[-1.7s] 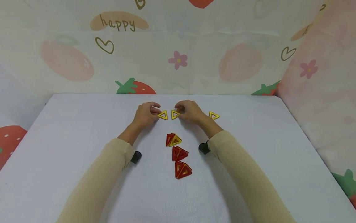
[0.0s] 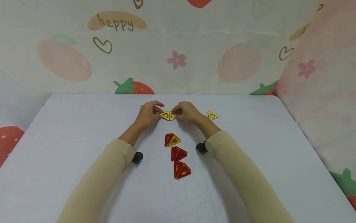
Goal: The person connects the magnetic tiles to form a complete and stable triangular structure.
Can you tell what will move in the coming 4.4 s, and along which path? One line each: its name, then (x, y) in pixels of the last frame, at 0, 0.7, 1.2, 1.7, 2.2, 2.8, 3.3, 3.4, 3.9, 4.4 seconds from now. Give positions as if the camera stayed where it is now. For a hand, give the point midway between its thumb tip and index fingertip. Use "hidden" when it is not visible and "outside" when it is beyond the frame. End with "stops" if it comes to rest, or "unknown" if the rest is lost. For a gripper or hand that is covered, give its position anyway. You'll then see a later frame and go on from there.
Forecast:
left hand: (162, 110) (164, 110) (168, 113) stops
right hand: (172, 114) (172, 114) (173, 115) (173, 115) (175, 112) (191, 108) (192, 110) (192, 110) (191, 109) (189, 110)

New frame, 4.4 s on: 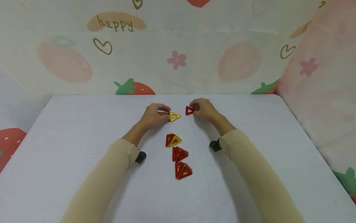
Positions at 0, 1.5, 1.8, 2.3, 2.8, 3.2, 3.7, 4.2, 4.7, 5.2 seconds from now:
red triangular magnetic tile: (189, 111) (177, 111) stops
right hand: (189, 110) (179, 112) (179, 112) (179, 108) (178, 109) stops

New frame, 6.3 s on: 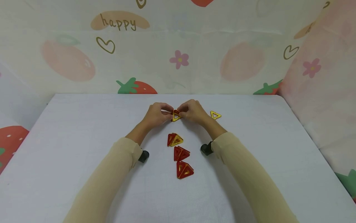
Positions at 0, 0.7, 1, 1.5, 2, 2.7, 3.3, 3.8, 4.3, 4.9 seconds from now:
yellow triangular magnetic tile: (215, 115) (215, 115) (215, 115) (215, 115) (215, 115) (215, 115) (215, 115) (214, 116) (209, 117) (202, 119)
right hand: (176, 113) (176, 114) (176, 114) (177, 114) (181, 112) (211, 112) (215, 115) (213, 116) (207, 116) (200, 118)

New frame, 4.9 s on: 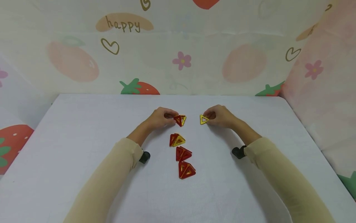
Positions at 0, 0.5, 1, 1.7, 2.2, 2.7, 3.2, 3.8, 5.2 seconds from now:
yellow triangular magnetic tile: (204, 120) (198, 121) (194, 122) (192, 123) (190, 122) (188, 122) stops
right hand: (202, 119) (197, 120) (193, 121) (190, 122) (189, 122) (188, 122) (187, 121) (186, 121) (185, 118)

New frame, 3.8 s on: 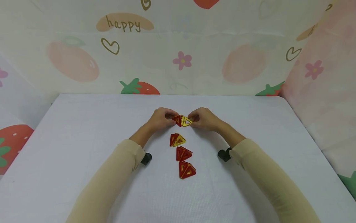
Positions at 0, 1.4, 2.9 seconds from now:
right hand: (186, 121) (186, 118) (181, 116)

